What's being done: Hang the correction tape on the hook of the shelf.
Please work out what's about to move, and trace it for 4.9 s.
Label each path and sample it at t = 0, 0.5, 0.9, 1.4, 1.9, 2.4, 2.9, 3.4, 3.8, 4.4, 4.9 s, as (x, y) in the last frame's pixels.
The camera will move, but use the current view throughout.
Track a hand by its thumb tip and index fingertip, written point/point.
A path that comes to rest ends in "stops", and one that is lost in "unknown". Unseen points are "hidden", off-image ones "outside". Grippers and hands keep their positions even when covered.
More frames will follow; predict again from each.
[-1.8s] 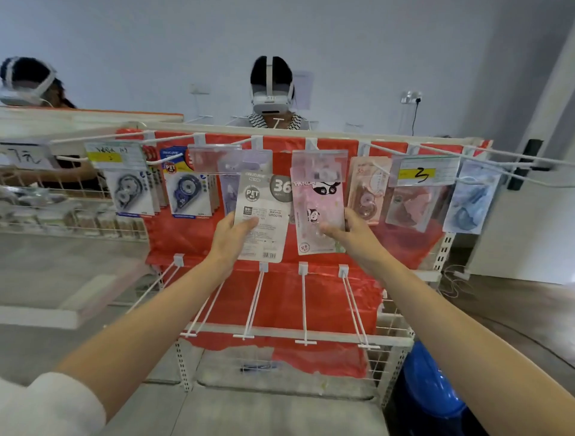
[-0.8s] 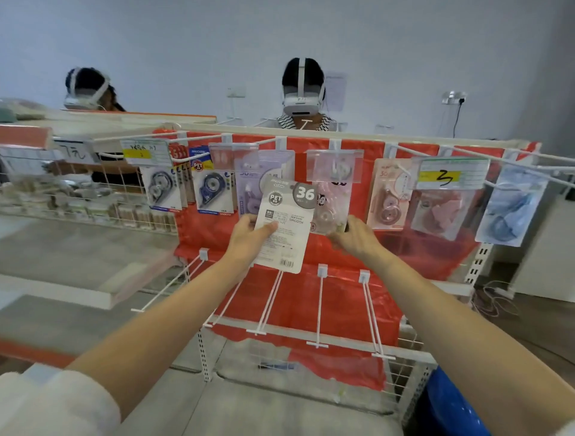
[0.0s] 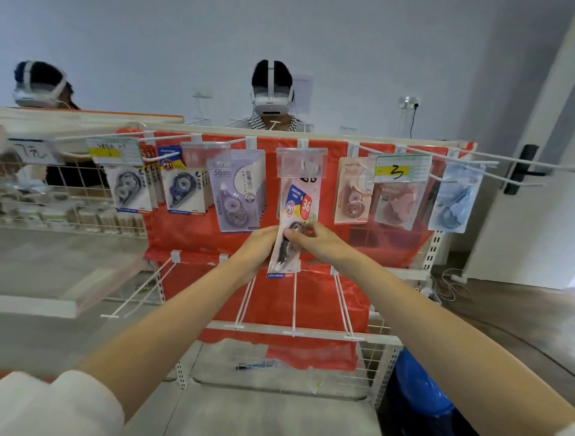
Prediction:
blue and yellow correction tape pack: (292, 229) (271, 233) (212, 228) (106, 208) (56, 185) (54, 191) (46, 196) (50, 198) (44, 196) (78, 186) (111, 183)
left hand: (291, 228)/(302, 230) (258, 237)/(264, 231) (190, 239)/(187, 234) (95, 235)/(89, 232) (55, 224)/(56, 222) (59, 223)/(64, 219) (53, 223)/(58, 221) (54, 220)/(55, 219) (48, 194)/(45, 196) (70, 225)/(75, 220) (81, 235)/(87, 228)
right hand: (283, 230)/(293, 229) (261, 233)/(269, 222) (214, 230)/(228, 218) (115, 209)/(128, 194) (68, 187)/(84, 172) (68, 192)/(91, 172) (61, 196)/(84, 178) (69, 195)/(88, 181) (60, 201)/(83, 184) (96, 196)/(108, 190) (124, 190)/(149, 188)

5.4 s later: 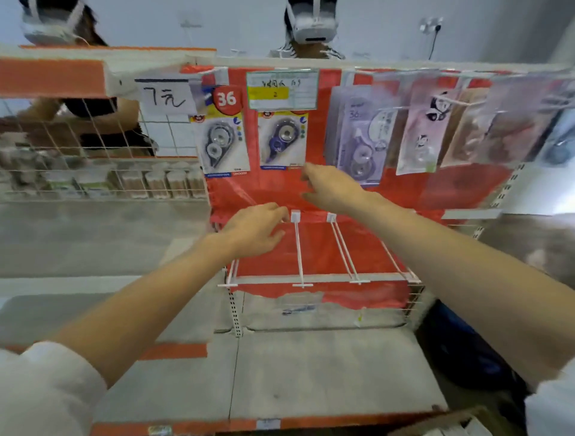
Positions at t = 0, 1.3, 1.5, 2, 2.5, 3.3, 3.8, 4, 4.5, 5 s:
purple correction tape pack: hidden hidden outside outside outside outside outside outside (532, 407) (554, 327)
left hand: (282, 226)/(284, 214) (502, 406)/(494, 396) (493, 426)/(486, 417) outside outside outside outside outside (476, 420)/(480, 416) (502, 332)/(495, 326)
right hand: (298, 192)/(303, 174) (539, 425)/(538, 414) outside outside outside outside outside outside (502, 425)/(509, 426) (518, 346)/(524, 342)

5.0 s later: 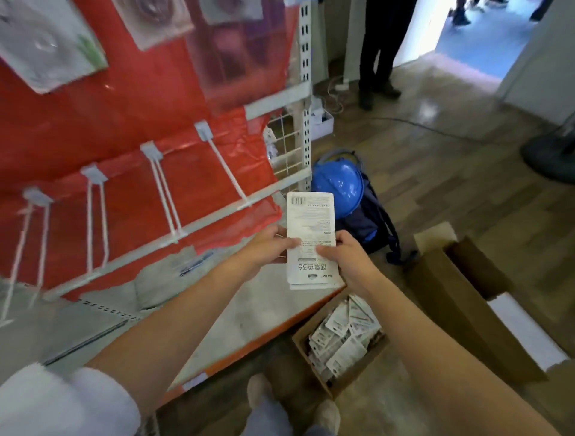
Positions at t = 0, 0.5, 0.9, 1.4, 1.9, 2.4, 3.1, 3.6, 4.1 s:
purple correction tape pack: (311, 238) (203, 207) (101, 217) outside outside outside outside outside outside
left hand: (299, 245)/(296, 239) (214, 206)/(221, 211) (112, 218)/(123, 221) outside outside outside outside outside outside
right hand: (317, 252)/(323, 245) (248, 193)/(253, 195) (213, 209)/(218, 208) (13, 220)/outside outside outside outside outside outside

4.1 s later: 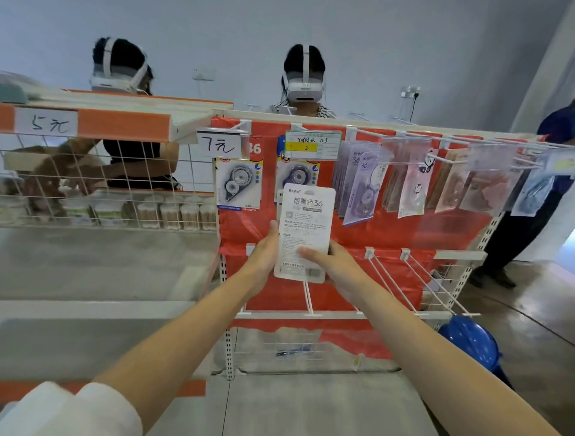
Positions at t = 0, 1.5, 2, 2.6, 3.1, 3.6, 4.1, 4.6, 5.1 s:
purple correction tape pack: (305, 233) (293, 223) (361, 222) (410, 212) (404, 215) (396, 211) (398, 214) (393, 217) (387, 196)
pink panda correction tape pack: hidden (345, 223) (408, 214) (459, 194) (444, 190) (418, 182) stops
left hand: (277, 219)/(301, 228) (300, 239)/(296, 226) (367, 237)/(363, 226) (415, 228)/(416, 217) (414, 228)/(411, 217) (407, 227)/(402, 215) (409, 229)/(405, 217) (404, 226)/(398, 216) (388, 241)/(381, 243)
right hand: (297, 248)/(299, 237) (340, 235)/(351, 220) (399, 227)/(408, 214) (455, 212)/(458, 197) (439, 212)/(441, 204) (418, 200)/(421, 189) (426, 233)/(431, 228) (410, 224)/(407, 234) (392, 218)/(402, 208)

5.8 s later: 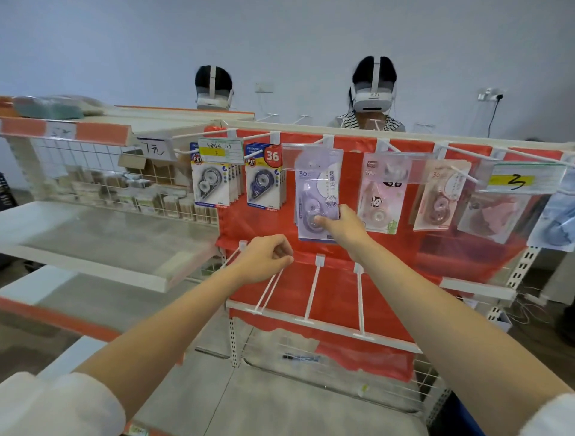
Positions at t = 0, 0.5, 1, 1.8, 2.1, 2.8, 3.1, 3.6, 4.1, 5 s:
left hand: (292, 256)/(291, 254) (293, 254)/(292, 252) (336, 297)/(337, 293) outside outside outside outside outside outside outside
right hand: (313, 214)/(325, 212) (311, 213)/(327, 212) (352, 258)/(363, 251) outside outside outside outside outside outside outside

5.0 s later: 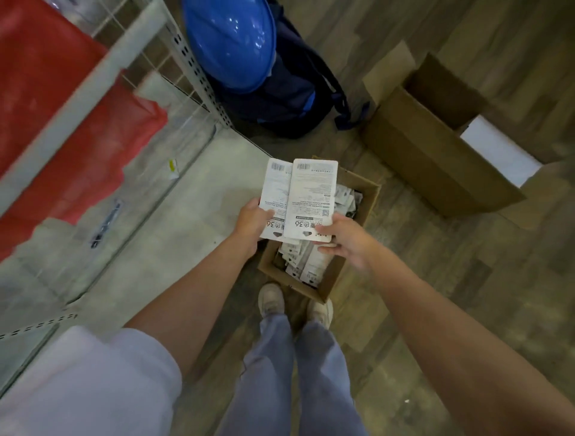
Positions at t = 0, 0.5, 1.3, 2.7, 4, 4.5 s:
peach correction tape pack: (276, 200) (10, 19) hidden hidden hidden hidden
peach correction tape pack: (311, 200) (234, 99) hidden hidden hidden hidden
left hand: (271, 214)/(274, 200) (183, 91)/(208, 97) unknown
right hand: (312, 228)/(309, 216) (254, 178)/(237, 161) unknown

